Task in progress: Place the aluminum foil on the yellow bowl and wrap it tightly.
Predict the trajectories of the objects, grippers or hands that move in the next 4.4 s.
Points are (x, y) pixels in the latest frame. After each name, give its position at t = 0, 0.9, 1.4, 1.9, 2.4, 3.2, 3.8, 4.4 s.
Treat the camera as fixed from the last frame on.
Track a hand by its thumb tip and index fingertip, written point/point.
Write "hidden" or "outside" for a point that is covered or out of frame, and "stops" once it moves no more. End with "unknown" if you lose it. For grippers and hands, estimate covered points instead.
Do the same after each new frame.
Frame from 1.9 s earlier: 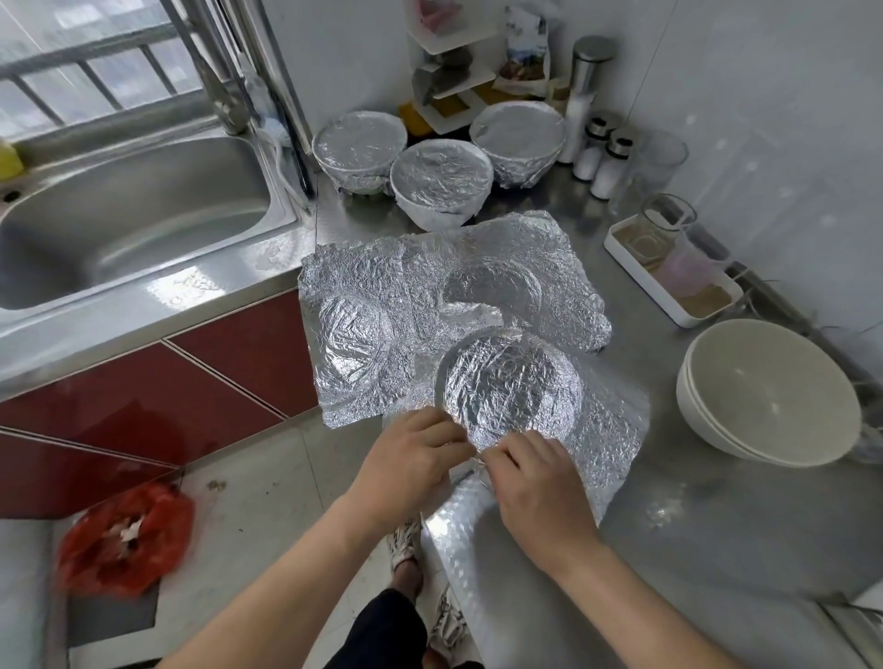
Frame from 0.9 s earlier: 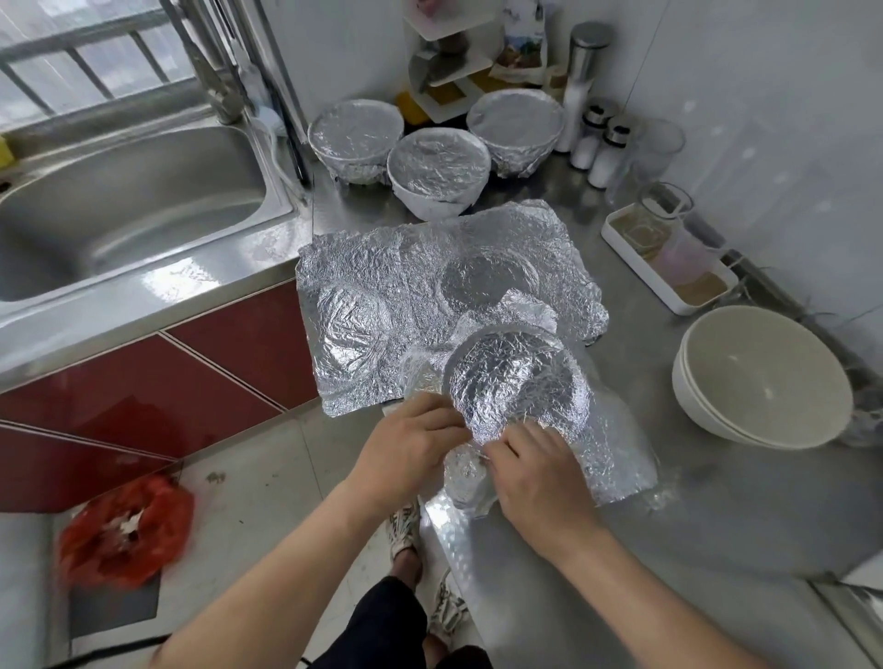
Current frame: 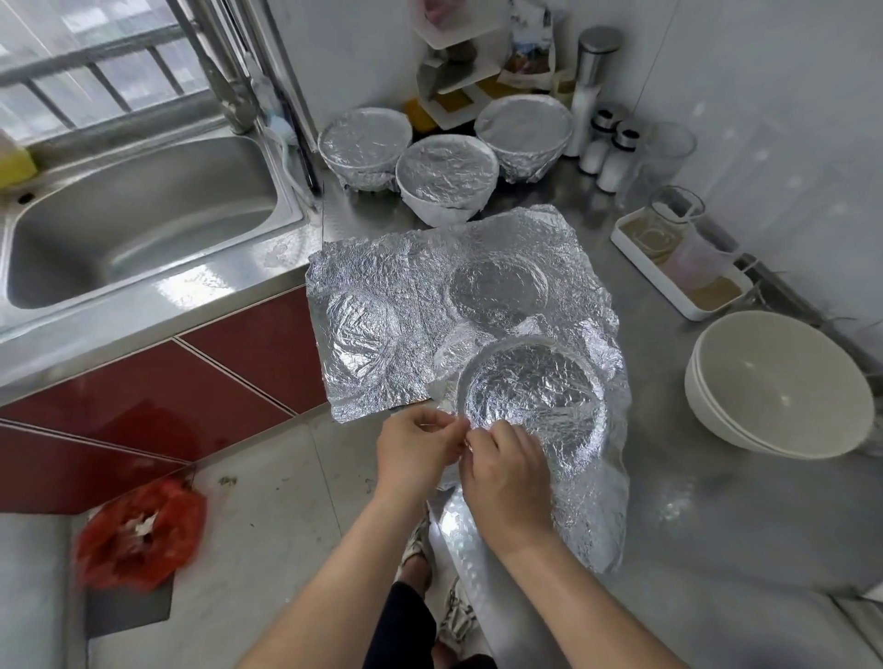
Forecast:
left hand: (468, 422)/(460, 432) (464, 371)/(461, 398) (490, 475)/(487, 468) (474, 439)/(479, 443) (483, 470)/(491, 456) (465, 457)/(481, 443) (490, 470)/(500, 459) (505, 458)/(502, 446)
right hand: (471, 451)/(474, 450) (444, 453)/(456, 445) (493, 481)/(500, 479) (506, 469)/(498, 479) (492, 476)/(497, 470) (500, 461)/(503, 450) (524, 465)/(523, 473) (524, 472)/(528, 459)

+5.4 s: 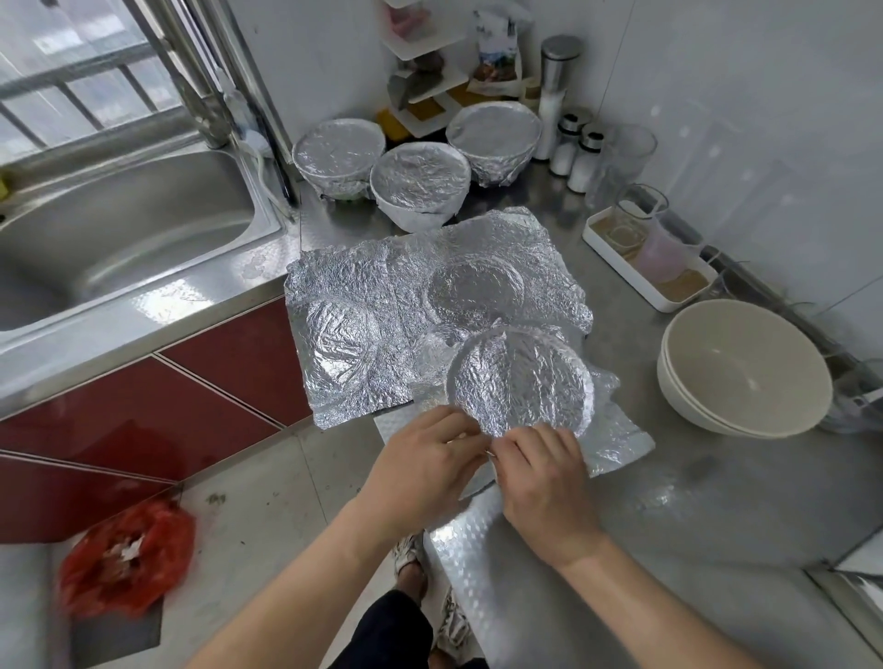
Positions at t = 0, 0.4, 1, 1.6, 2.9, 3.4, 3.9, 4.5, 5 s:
foil-covered yellow bowl: (519, 392) (516, 395) (519, 401) (515, 401) (499, 377) (504, 380) (498, 397) stops
left hand: (485, 452)/(488, 443) (492, 432)/(489, 430) (535, 395)/(521, 343) (481, 333)/(477, 335) (438, 411)/(450, 396) (434, 357)/(444, 364) (440, 374)/(429, 346) (519, 361)/(515, 323) (515, 359)/(513, 323)
right hand: (504, 445)/(500, 451) (521, 444)/(521, 423) (538, 386)/(546, 349) (526, 326)/(528, 318) (571, 345)/(563, 344) (567, 391)/(570, 414) (590, 365)/(589, 368) (566, 361)/(557, 371) (566, 352)/(555, 366)

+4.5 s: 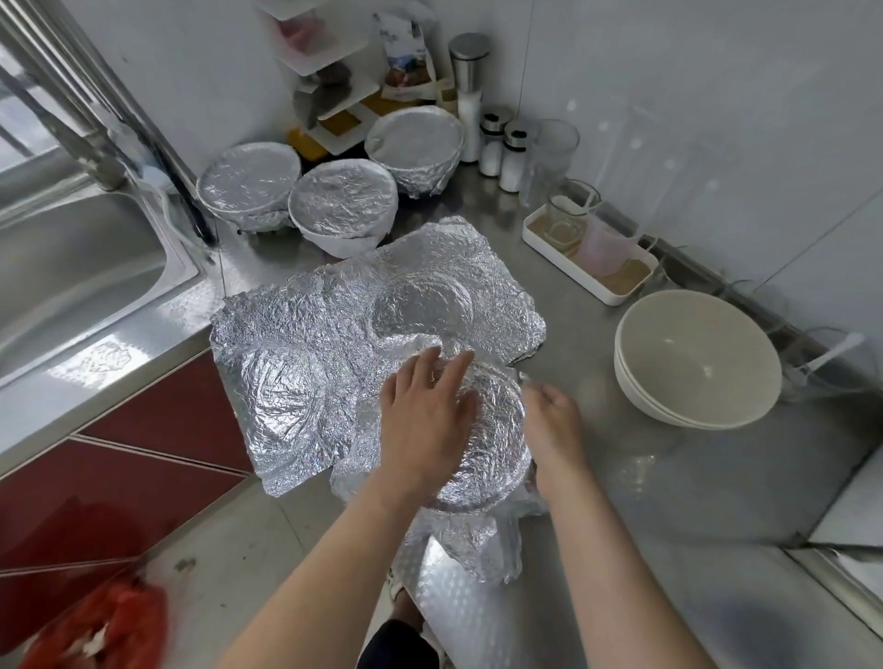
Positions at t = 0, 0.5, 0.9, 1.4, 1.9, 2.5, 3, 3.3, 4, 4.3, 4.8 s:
foil-covered yellow bowl: (462, 433) (462, 436) (463, 436) (461, 436) (451, 444) (454, 446) (470, 471) (469, 469) (476, 477) (483, 490) (481, 485)
left hand: (474, 389)/(464, 348) (471, 388)/(462, 348) (469, 388)/(463, 350) (467, 385)/(462, 344) (419, 399)/(409, 366) (424, 399)/(417, 362) (439, 420)/(436, 386) (442, 422)/(437, 392) (435, 440)/(422, 399) (444, 436)/(439, 397) (427, 444)/(419, 407)
right hand: (524, 380)/(516, 391) (522, 371)/(513, 384) (520, 391)/(512, 375) (499, 368)/(498, 353) (502, 377)/(496, 376) (496, 376)/(496, 360) (495, 393)/(506, 363) (484, 390)/(480, 367) (469, 389)/(475, 365) (494, 406)/(489, 425) (531, 423)/(541, 381)

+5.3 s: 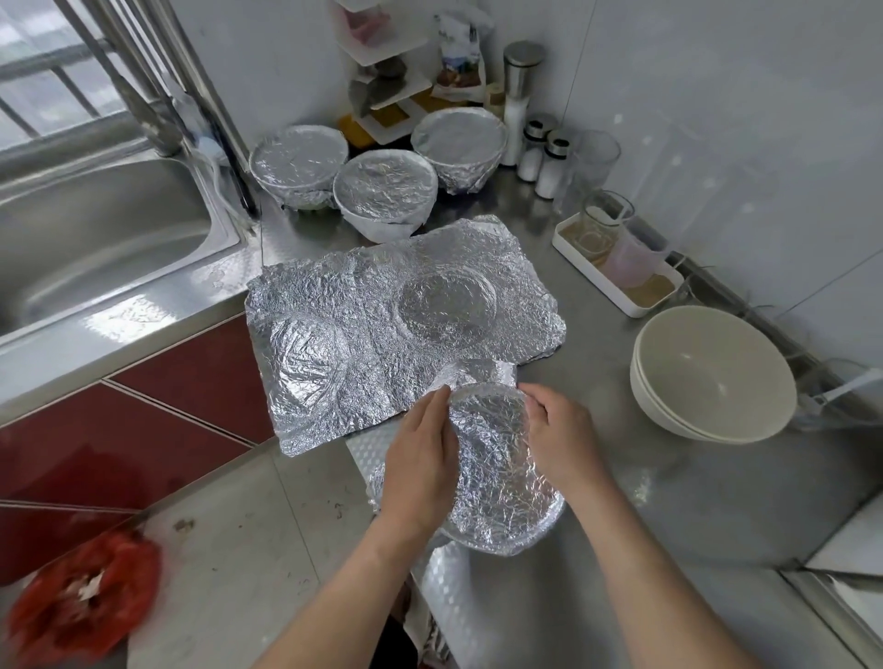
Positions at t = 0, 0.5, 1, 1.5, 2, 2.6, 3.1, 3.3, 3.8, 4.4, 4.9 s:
left hand: (449, 415)/(444, 380) (456, 414)/(455, 380) (434, 419)/(430, 382) (432, 412)/(429, 384) (476, 422)/(451, 373) (485, 421)/(475, 375) (477, 416)/(468, 379) (478, 417)/(469, 378) (488, 419)/(484, 379) (466, 417)/(453, 376) (470, 418)/(456, 385)
right hand: (530, 394)/(517, 380) (517, 397)/(510, 387) (547, 415)/(534, 402) (568, 420)/(554, 405) (550, 418)/(580, 388) (544, 399)/(552, 373) (527, 379)/(518, 404) (522, 384)/(508, 405) (521, 387)/(514, 400) (564, 413)/(557, 440) (551, 392)/(547, 418)

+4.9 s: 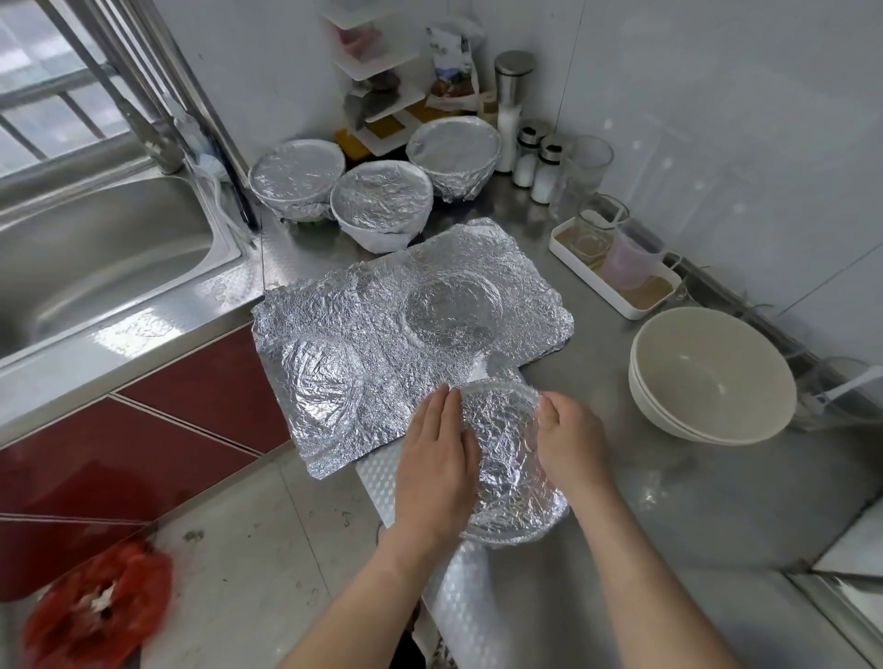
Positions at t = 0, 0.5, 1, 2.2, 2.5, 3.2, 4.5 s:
left hand: (467, 426)/(454, 392) (508, 467)/(503, 423) (454, 429)/(425, 386) (421, 420)/(428, 429) (423, 394)/(428, 397) (442, 385)/(444, 388) (440, 399)/(447, 382)
right hand: (548, 397)/(544, 424) (521, 390)/(520, 364) (549, 408)/(542, 389) (553, 429)/(552, 434) (541, 403)/(543, 393) (502, 380)/(504, 373) (526, 405)/(529, 403)

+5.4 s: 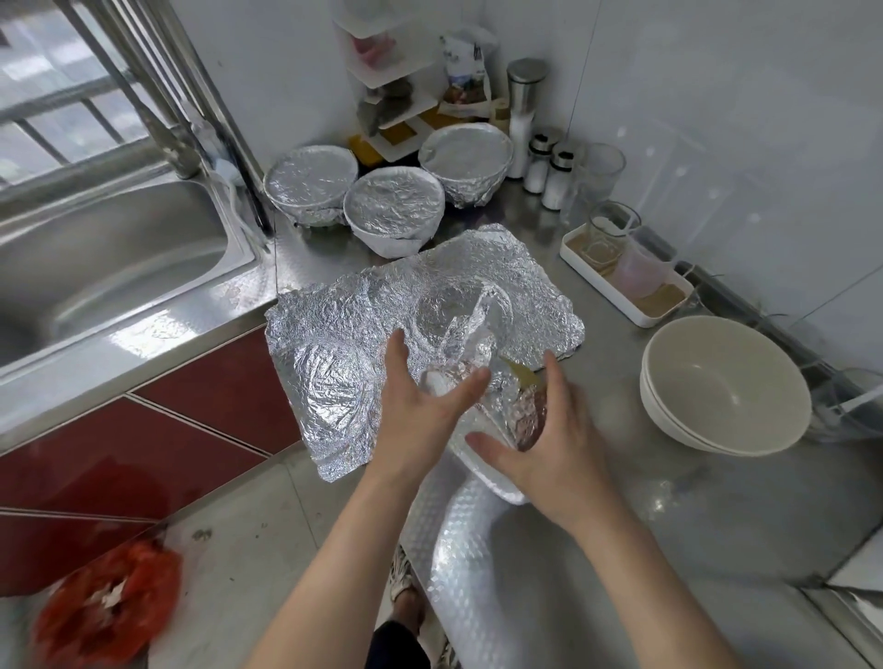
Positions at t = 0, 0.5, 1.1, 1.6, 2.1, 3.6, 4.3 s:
foil-covered yellow bowl: (487, 425) (484, 427) (478, 461) (486, 463) (491, 464) (516, 456) (514, 464)
left hand: (492, 370)/(405, 318) (456, 335)/(422, 319) (418, 410)/(432, 430) (426, 404)/(433, 394) (431, 403)/(439, 391) (457, 393)/(469, 426) (439, 417)/(459, 453)
right hand: (465, 444)/(546, 346) (469, 444)/(531, 341) (520, 420)/(555, 400) (505, 369)/(499, 389) (494, 384)/(487, 386) (560, 393)/(540, 393) (588, 436)/(577, 431)

